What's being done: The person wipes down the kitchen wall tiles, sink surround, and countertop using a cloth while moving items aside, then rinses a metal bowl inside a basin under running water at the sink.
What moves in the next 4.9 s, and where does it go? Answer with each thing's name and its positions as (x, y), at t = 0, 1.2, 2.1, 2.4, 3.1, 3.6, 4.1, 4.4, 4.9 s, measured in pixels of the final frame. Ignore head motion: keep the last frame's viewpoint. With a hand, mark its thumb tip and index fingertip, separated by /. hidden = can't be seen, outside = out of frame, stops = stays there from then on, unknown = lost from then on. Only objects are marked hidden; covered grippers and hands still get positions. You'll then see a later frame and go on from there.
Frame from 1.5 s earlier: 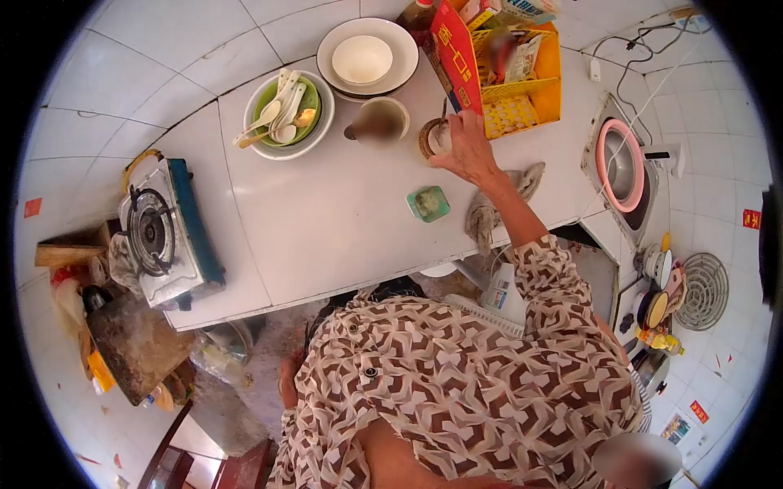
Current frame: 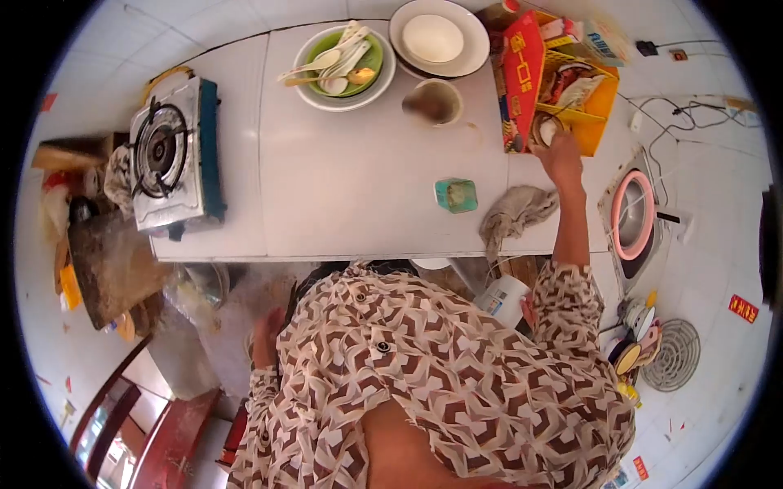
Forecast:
small brown seasoning jar: (546, 131) (593, 138) stops
ceramic mortar with wooden pestle: (437, 104) (604, 141) (612, 150) stops
red and yellow cardboard condiment box: (557, 88) (557, 88) (557, 88) (557, 95) (595, 107) (606, 108) stops
small green container: (456, 196) (456, 196) (456, 196) (456, 196) (456, 196) (456, 196) (453, 200) (431, 197) (353, 208)
gray cleaning cloth: (514, 215) (514, 215) (514, 215) (514, 215) (514, 215) (514, 215) (494, 180) (469, 164) (501, 166)
left hand: (272, 321)/(277, 311) (272, 319)/(280, 319) (275, 324)/(283, 324) (268, 318)/(277, 319) (268, 339)/(276, 341) (277, 274)/(279, 277) (452, 201)/(431, 183) (421, 200)/(417, 189) (337, 222)/(345, 208)
right hand: (526, 153)/(546, 138) (589, 141)/(626, 135) (567, 149)/(581, 160) (557, 152)/(551, 149) (584, 157)/(579, 154) (551, 192)/(571, 191) (471, 188)/(493, 165) (453, 181)/(453, 154) (489, 150)/(510, 140)

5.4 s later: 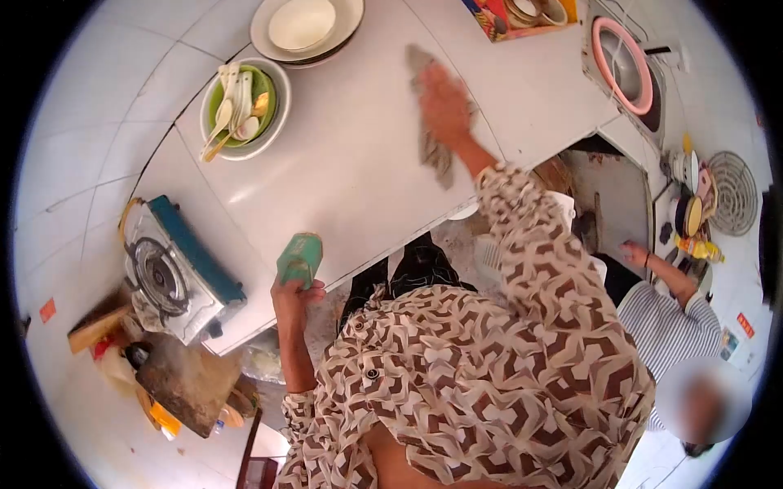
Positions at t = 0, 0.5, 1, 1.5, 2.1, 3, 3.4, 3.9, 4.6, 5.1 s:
small green container: (300, 260) (308, 252) (309, 248) (301, 247) (307, 238) (313, 229) (311, 231) (297, 255) (295, 236) (298, 237)
gray cleaning cloth: (433, 116) (455, 174) (548, 135) (472, 171) (560, 90) (560, 109) (525, 123) (460, 160) (485, 146) (445, 116)
left hand: (297, 278)/(302, 264) (301, 269)/(309, 262) (301, 268)/(308, 262) (294, 263)/(302, 255) (298, 263)/(303, 258) (304, 256)/(309, 249) (303, 256)/(310, 249) (291, 274)/(298, 264) (288, 257)/(297, 250) (290, 263)/(298, 254)
right hand: (422, 96)/(424, 72) (446, 149)/(477, 136) (553, 109)/(573, 109) (481, 135)/(516, 140) (556, 62)/(570, 58) (577, 83)/(588, 73) (540, 98)/(558, 96) (474, 127)/(509, 124) (501, 119)/(531, 123) (425, 88)/(445, 62)

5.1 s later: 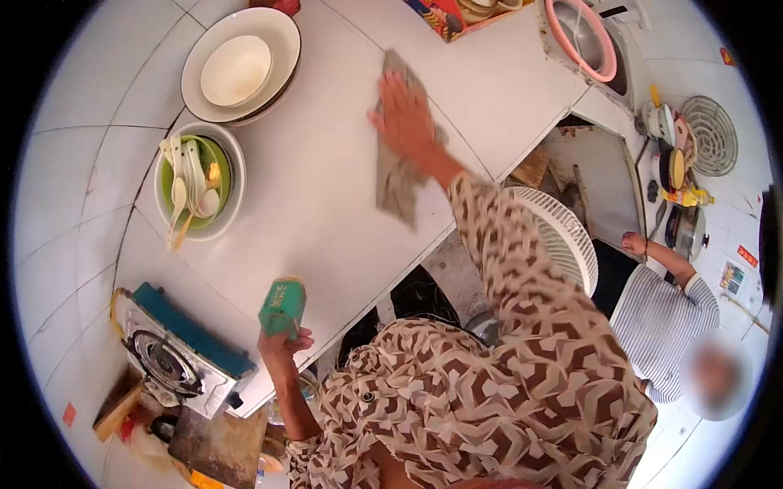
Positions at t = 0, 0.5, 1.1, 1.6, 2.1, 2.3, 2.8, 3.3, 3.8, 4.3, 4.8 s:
small green container: (283, 308) (283, 327) (289, 338) (281, 352) (271, 370) (272, 363) (278, 360) (271, 360) (264, 385) (282, 403) (286, 391)
gray cleaning cloth: (399, 147) (405, 140) (432, 184) (418, 180) (374, 257) (412, 198) (338, 238) (368, 121) (289, 324) (256, 314) (281, 333)
left hand: (282, 331)/(287, 319) (287, 348)/(290, 335) (290, 359)/(295, 346) (283, 371)/(286, 358) (276, 388)/(277, 374) (276, 383)/(278, 371) (279, 381)/(282, 367) (273, 380)/(275, 366) (267, 400)/(268, 386) (288, 418)/(284, 403) (293, 406)/(293, 395)
right hand: (372, 112)/(386, 79) (409, 96)/(444, 80) (453, 144)/(487, 136) (426, 150)/(454, 128) (376, 222)/(400, 192) (427, 160)/(458, 139) (330, 210)/(341, 172) (359, 80)/(380, 52) (280, 319)/(264, 298) (228, 304)/(209, 289) (260, 319)/(241, 303)

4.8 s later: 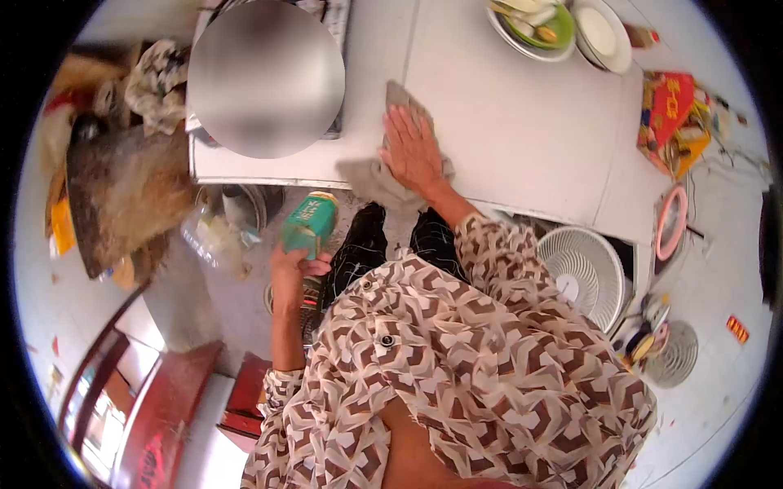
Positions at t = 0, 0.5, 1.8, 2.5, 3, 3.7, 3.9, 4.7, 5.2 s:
small green container: (310, 224) (372, 222) (339, 237) (352, 228) (363, 235) (470, 121) (503, 82) (628, 126) (673, 132)
gray cleaning cloth: (391, 165) (518, 168) (455, 64) (471, 72) (462, 108) (516, 207) (517, 208) (559, 219) (604, 188)
left hand: (302, 248)/(308, 235) (355, 241)/(359, 232) (329, 269)/(337, 249) (338, 260)/(345, 242) (346, 262)/(350, 238) (438, 126)/(444, 128) (472, 79)/(476, 91) (603, 117)/(595, 123) (665, 129)/(659, 133)
right hand: (390, 131)/(401, 97) (539, 149)/(562, 150) (463, 23)/(489, 7) (469, 39)/(481, 13) (447, 93)/(439, 65) (564, 203)/(572, 192) (513, 223)/(541, 198) (587, 216)/(582, 198) (623, 197)/(630, 198)

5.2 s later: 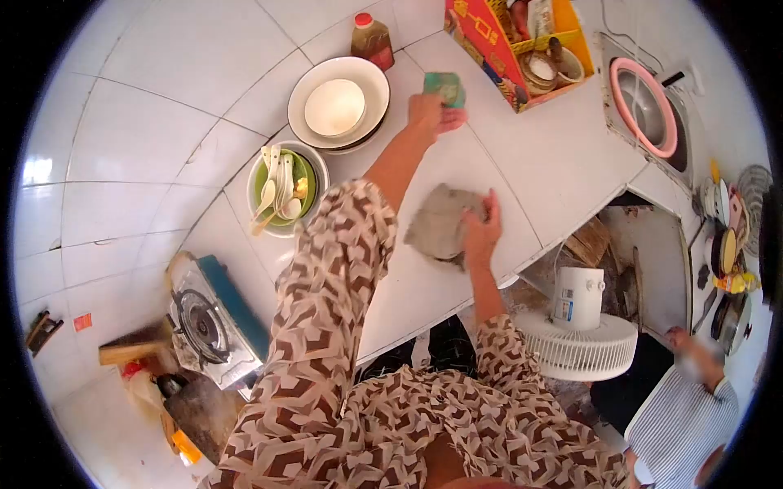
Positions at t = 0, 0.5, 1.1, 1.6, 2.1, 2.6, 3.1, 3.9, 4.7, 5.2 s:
small green container: (444, 90) (471, 48) (534, 52) stops
gray cleaning cloth: (443, 224) (470, 131) (557, 198) (388, 269) (309, 206) (387, 279) (407, 268) (450, 322) (456, 349) (428, 345)
left hand: (442, 95)/(450, 101) (470, 52)/(476, 60) (424, 196)/(432, 191) (340, 315)/(348, 304) (362, 353)/(365, 344) (372, 339)/(374, 329) (383, 341)/(385, 331) (439, 358)/(437, 348) (443, 336)/(443, 327) (413, 336)/(423, 324)
right hand: (471, 207)/(490, 191) (456, 143)/(468, 115) (554, 180)/(578, 182) (381, 283)/(384, 257) (308, 218)/(299, 196) (388, 288)/(374, 268) (406, 284)/(395, 263) (452, 305)/(441, 301) (458, 340)/(450, 343) (517, 332)/(505, 326)

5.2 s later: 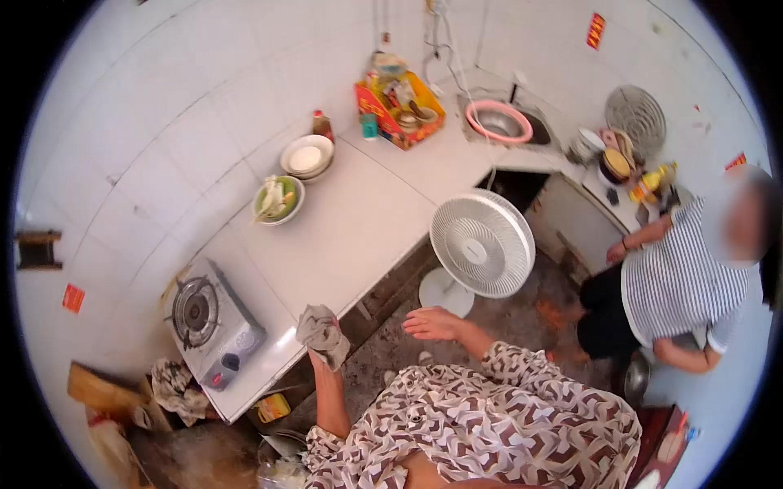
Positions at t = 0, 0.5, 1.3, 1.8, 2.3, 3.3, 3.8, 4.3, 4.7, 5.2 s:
gray cleaning cloth: (322, 334) (403, 317) (549, 282) (546, 304) (539, 335) (555, 272) (565, 239) (549, 212) stops
stainless steel bowl: (499, 122) (499, 122) (499, 122) (499, 122) (499, 122) (499, 122) (510, 211) (514, 215) stops
left hand: (303, 321)/(309, 309) (396, 286)/(415, 282) (546, 266)/(550, 266) (560, 292)/(559, 293) (548, 337)/(547, 338) (528, 233)/(523, 238) (509, 208)/(502, 209) (515, 209)/(502, 210) (503, 205)/(498, 212) (509, 214)/(507, 214)
right hand: (416, 312)/(408, 317) (514, 323)/(506, 324) (559, 282)/(542, 278) (550, 295)/(541, 289) (547, 338)/(538, 334) (564, 271)/(556, 268) (572, 228)/(565, 226) (551, 199)/(552, 194) stops

